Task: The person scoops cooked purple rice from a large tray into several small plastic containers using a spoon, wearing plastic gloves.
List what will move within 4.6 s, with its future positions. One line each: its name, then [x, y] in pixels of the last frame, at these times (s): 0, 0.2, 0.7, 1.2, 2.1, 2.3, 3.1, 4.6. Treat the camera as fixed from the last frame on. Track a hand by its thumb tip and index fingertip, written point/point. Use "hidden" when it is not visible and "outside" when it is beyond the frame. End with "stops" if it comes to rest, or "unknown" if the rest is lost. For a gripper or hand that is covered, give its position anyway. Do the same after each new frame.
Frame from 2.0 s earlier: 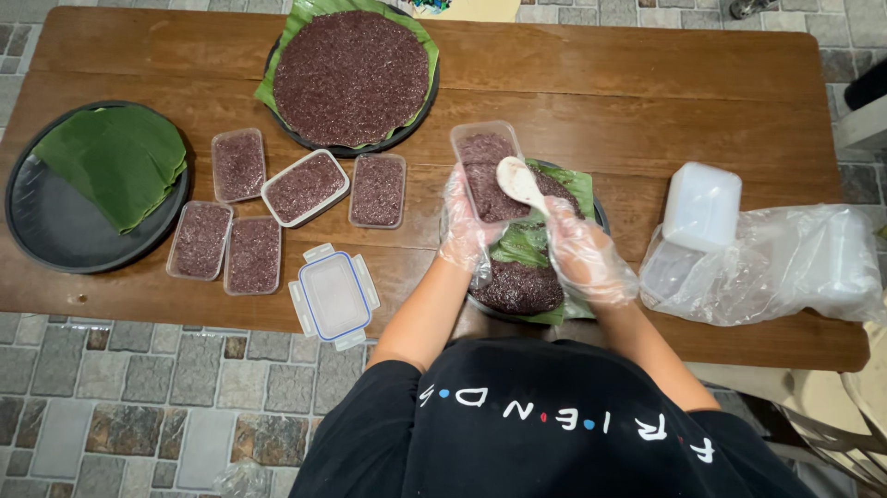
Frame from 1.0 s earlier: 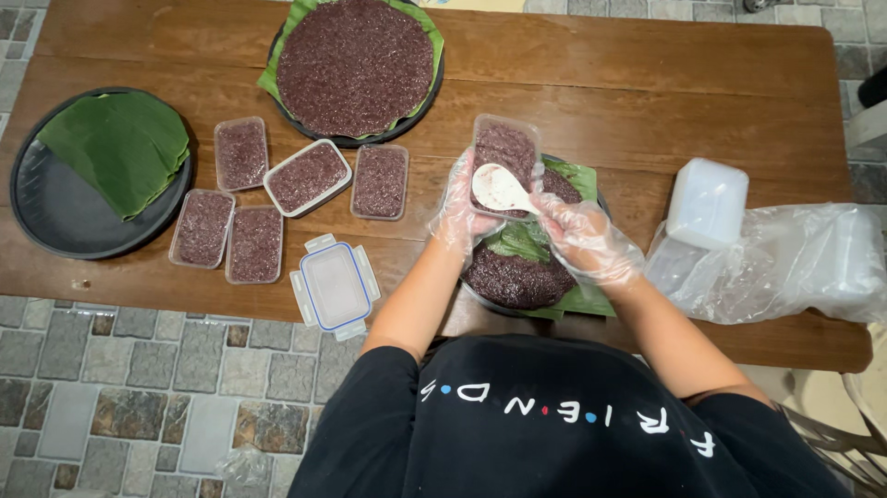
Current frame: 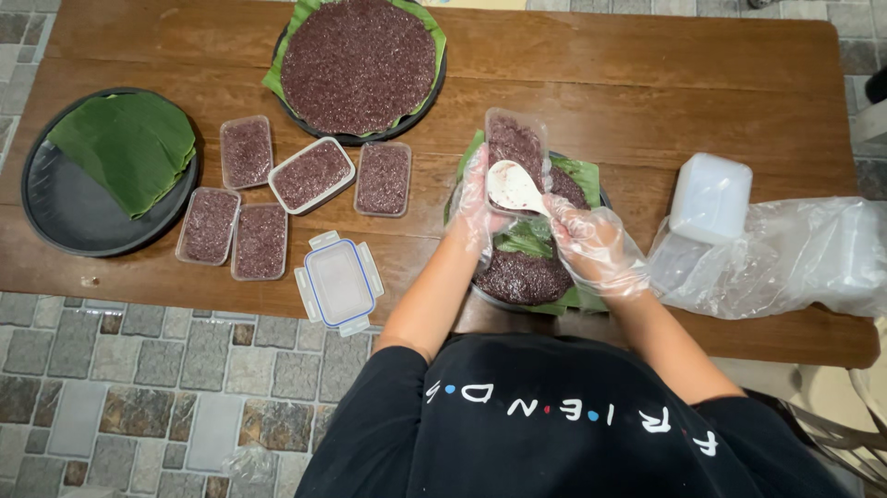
white plastic rice spoon: [520, 191] [520, 193] [514, 191] [522, 164] [512, 179] [507, 197] [517, 191] [531, 173]
clear rectangular plastic container: [517, 162] [515, 171] [505, 174] [506, 180] [488, 168] [503, 169] [497, 180] [501, 182]
left hand: [482, 142]/[521, 145] [481, 155]/[519, 153] [476, 148]/[507, 146] [477, 154]/[507, 145] [460, 148]/[499, 140] [469, 150]/[513, 156] [470, 158]/[502, 159] [478, 162]/[505, 153]
right hand: [554, 220]/[544, 208] [557, 216]/[550, 204] [548, 212]/[540, 206] [553, 193]/[545, 182] [543, 214]/[533, 200] [549, 206]/[538, 194] [543, 220]/[532, 211] [559, 197]/[553, 203]

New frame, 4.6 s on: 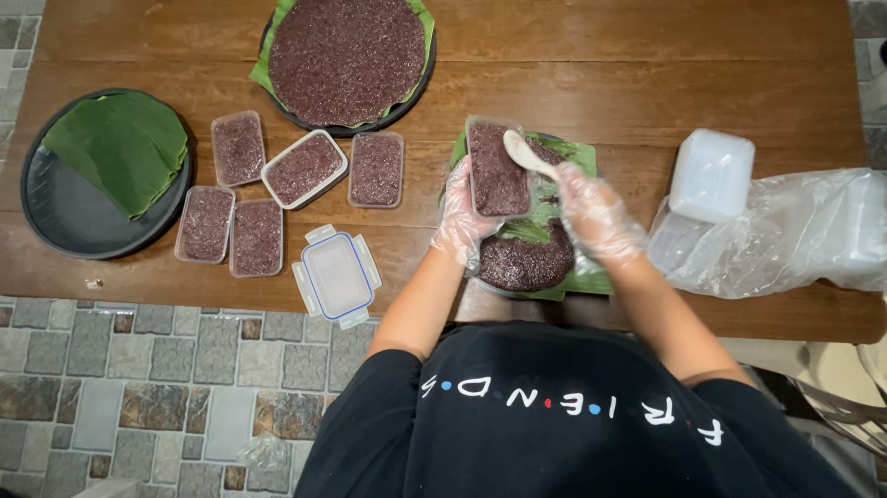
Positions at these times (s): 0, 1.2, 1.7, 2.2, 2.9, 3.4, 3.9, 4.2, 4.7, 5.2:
white plastic rice spoon: [528, 156] [564, 137] [513, 202] [526, 202] [492, 212] [498, 228] [505, 226] [496, 234] [463, 232] [468, 235]
clear rectangular plastic container: [498, 167] [502, 157] [425, 176] [453, 210] [467, 215] [478, 220] [473, 223] [470, 223] [472, 224] [477, 230]
left hand: [473, 149]/[500, 137] [451, 154]/[481, 140] [389, 189]/[401, 180] [426, 217]/[427, 209] [458, 250]/[429, 198] [463, 254]/[436, 196] [449, 252]/[420, 204] [450, 254]/[422, 211] [453, 249]/[432, 218] [455, 256]/[434, 209]
right hand: [559, 181]/[552, 186] [553, 161]/[556, 167] [506, 231]/[493, 238] [515, 237]/[512, 233] [508, 225]/[510, 235] [522, 239]/[511, 242] [525, 259]/[522, 255] [516, 250]/[512, 250] [488, 243]/[481, 237] [495, 238]/[493, 238]

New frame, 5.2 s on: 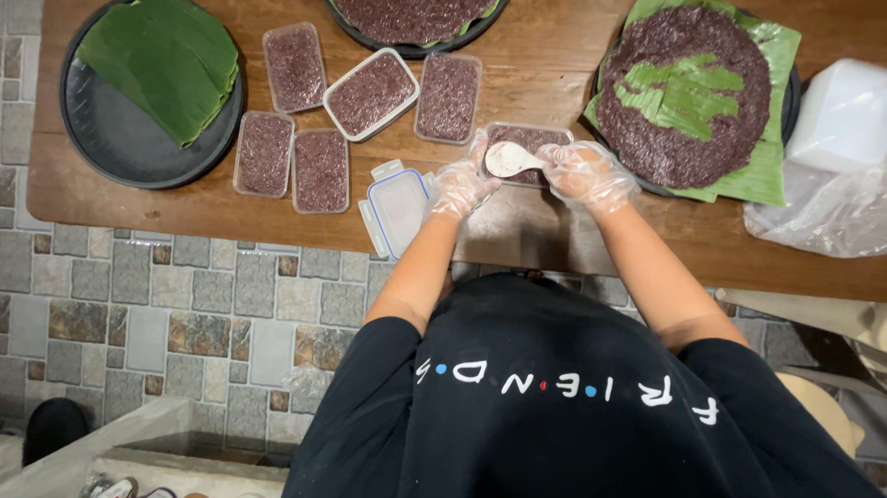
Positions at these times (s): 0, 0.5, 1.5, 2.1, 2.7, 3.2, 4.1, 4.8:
white plastic rice spoon: [516, 160] [525, 162] [560, 154] [551, 153] [523, 154] [538, 156] [557, 169] [562, 145]
clear rectangular plastic container: [527, 155] [523, 153] [526, 145] [528, 145] [530, 143] [534, 144] [531, 143] [547, 46]
left hand: [499, 185]/[478, 130] [496, 181]/[477, 125] [503, 177]/[478, 127] [505, 176]/[480, 125] [507, 177]/[483, 126] [508, 178]/[484, 127] [508, 175]/[483, 125] [495, 179]/[480, 173]
right hand: [547, 165]/[544, 164] [560, 172]/[552, 172] [592, 160]/[599, 164] [573, 176]/[572, 184] [562, 168]/[566, 174] [570, 169]/[570, 171] [585, 192]/[587, 197] [569, 179]/[568, 184]

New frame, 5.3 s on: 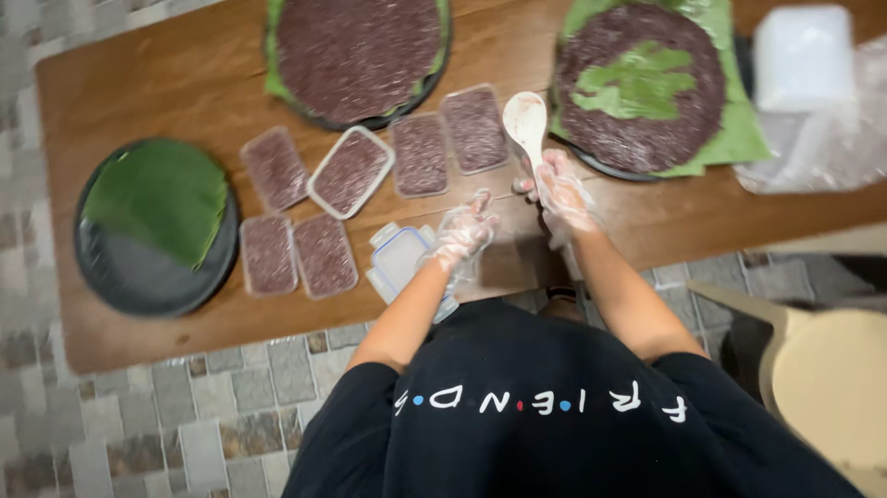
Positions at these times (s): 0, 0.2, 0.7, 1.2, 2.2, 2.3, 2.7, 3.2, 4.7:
white plastic rice spoon: [528, 130] [627, 126] outside [800, 3] [693, 77] [691, 85] [709, 62] [717, 106] [664, 137]
clear rectangular plastic container: hidden hidden hidden [787, 19] [538, 118] [526, 128] [540, 138] stops
round leaf-lined tray of partly scooped purple rice: [644, 87] [644, 87] [644, 87] [644, 87] [644, 87] [644, 87] [644, 87] [639, 69] [653, 69]
left hand: [495, 220]/[482, 189] [537, 203]/[537, 182] [771, 57]/[748, 38] [737, 45]/[720, 44] [510, 155]/[509, 165] [503, 165]/[499, 172] [589, 150]/[576, 130] [621, 156]/[586, 151] [651, 156]/[609, 154]
right hand: [542, 165]/[539, 163] [630, 162]/[628, 156] [832, 43]/[842, 44] [788, 51]/[797, 53] [716, 102]/[711, 111] [708, 107]/[701, 114] [733, 82]/[730, 77] [747, 114]/[730, 111] [674, 147]/[670, 152]

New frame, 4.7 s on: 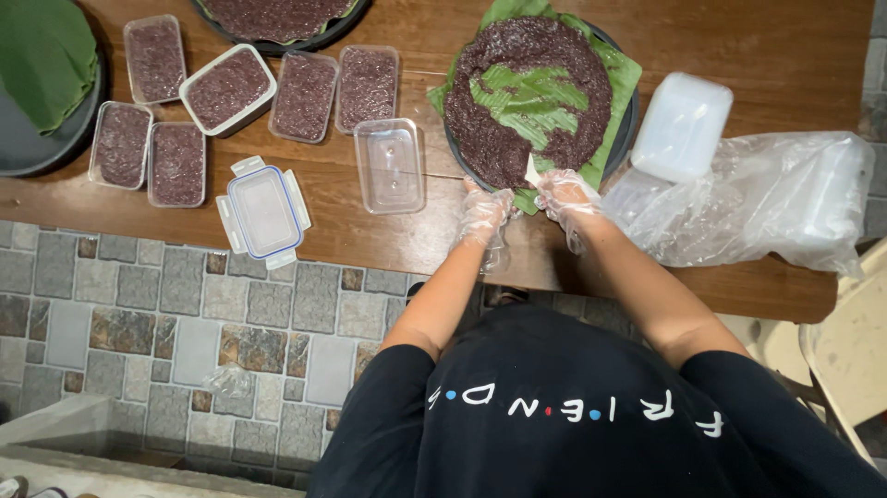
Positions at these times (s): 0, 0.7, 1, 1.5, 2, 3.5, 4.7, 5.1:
white plastic rice spoon: [534, 172] [526, 158] [544, 159] [589, 122] [406, 158] [590, 140] [581, 108] [576, 127]
clear rectangular plastic container: [389, 166] [389, 166] [389, 166] [389, 166] [361, 169] [396, 183] stops
round leaf-lined tray of partly scooped purple rice: [536, 104] [534, 99] [532, 101] [526, 102] [525, 106] [525, 106] [527, 82] [528, 80]
left hand: [510, 192]/[478, 175] [508, 192]/[479, 177] [505, 192]/[477, 178] [492, 203]/[462, 182] [381, 227]/[371, 203] [482, 222]/[474, 220] [522, 207]/[517, 162] [521, 206]/[522, 163]
right hand: [539, 184]/[535, 188] [538, 171]/[530, 173] [558, 175]/[546, 175] [594, 135]/[586, 136] [420, 186]/[414, 180] [595, 173]/[594, 161] [590, 141]/[583, 136] [590, 145]/[578, 139]

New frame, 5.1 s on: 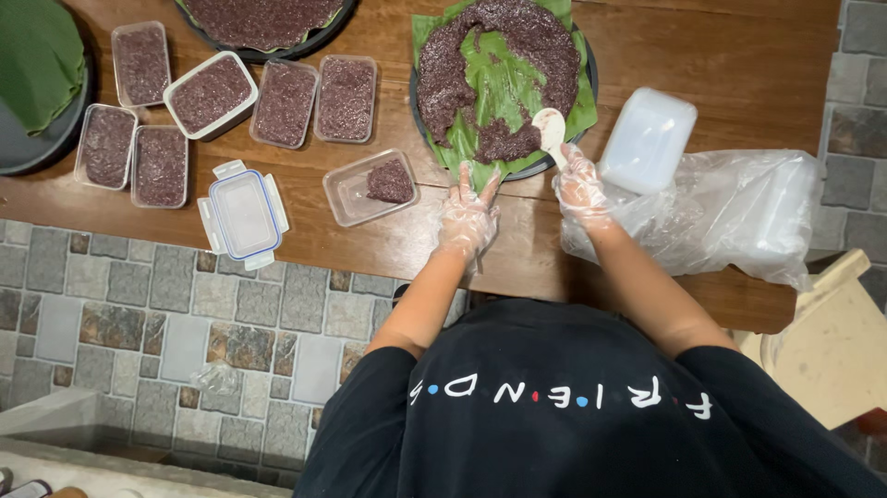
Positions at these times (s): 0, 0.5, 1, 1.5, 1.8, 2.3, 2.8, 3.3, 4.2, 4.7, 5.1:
white plastic rice spoon: [552, 136] [528, 153] [506, 156] [498, 154] [507, 143] [427, 145] [384, 173] [405, 166] [608, 90] [595, 88] [605, 87]
clear rectangular plastic container: [370, 187] [370, 187] [370, 187] [370, 187] [370, 187] [370, 187] [370, 187] [402, 182] [410, 180] stops
round leaf-lined tray of partly scooped purple rice: [502, 89] [505, 92] [501, 92] [496, 93] [492, 91] [490, 94] [490, 94] [490, 94] [538, 85] [544, 92] [540, 97]
left hand: [496, 212]/[497, 170] [495, 216]/[494, 172] [492, 220]/[488, 173] [478, 222]/[477, 180] [457, 217]/[454, 181] [413, 229]/[419, 206] [367, 249]/[358, 213] [375, 237]/[374, 199] [536, 212]/[546, 192] [522, 206]/[525, 197] [491, 186]/[482, 168]
right hand: [565, 153]/[555, 146] [550, 166]/[539, 161] [532, 170]/[517, 161] [521, 173]/[508, 160] [527, 169]/[516, 150] [455, 179]/[448, 159] [420, 202]/[416, 202] [437, 206]/[431, 198] [605, 129]/[609, 128] [619, 121]/[613, 130] [622, 125]/[622, 127]

